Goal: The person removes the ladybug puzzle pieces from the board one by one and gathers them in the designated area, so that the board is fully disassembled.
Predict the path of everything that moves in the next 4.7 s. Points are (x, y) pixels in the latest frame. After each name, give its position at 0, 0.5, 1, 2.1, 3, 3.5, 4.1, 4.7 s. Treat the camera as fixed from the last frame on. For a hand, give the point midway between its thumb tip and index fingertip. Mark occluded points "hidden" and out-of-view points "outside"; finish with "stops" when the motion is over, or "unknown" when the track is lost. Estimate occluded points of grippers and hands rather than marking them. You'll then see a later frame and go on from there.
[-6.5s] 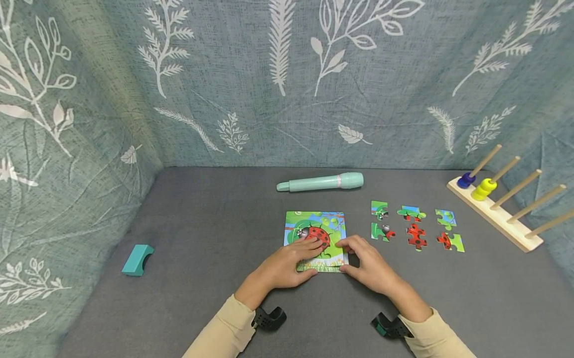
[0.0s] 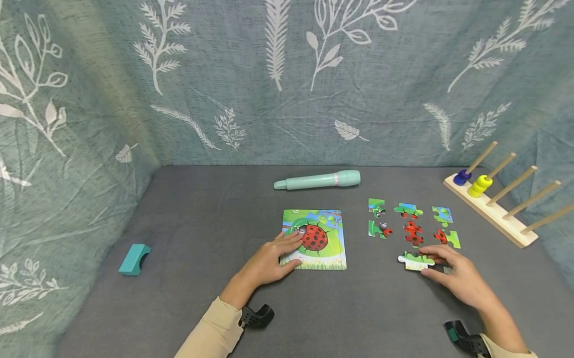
green and white corner puzzle piece: (291, 258) (291, 258) (291, 258) (291, 258) (291, 259) (291, 258) (299, 247) (356, 246)
right hand: (402, 256) (405, 257) (403, 254) (301, 242) (289, 252) (286, 251) (290, 243) (346, 244)

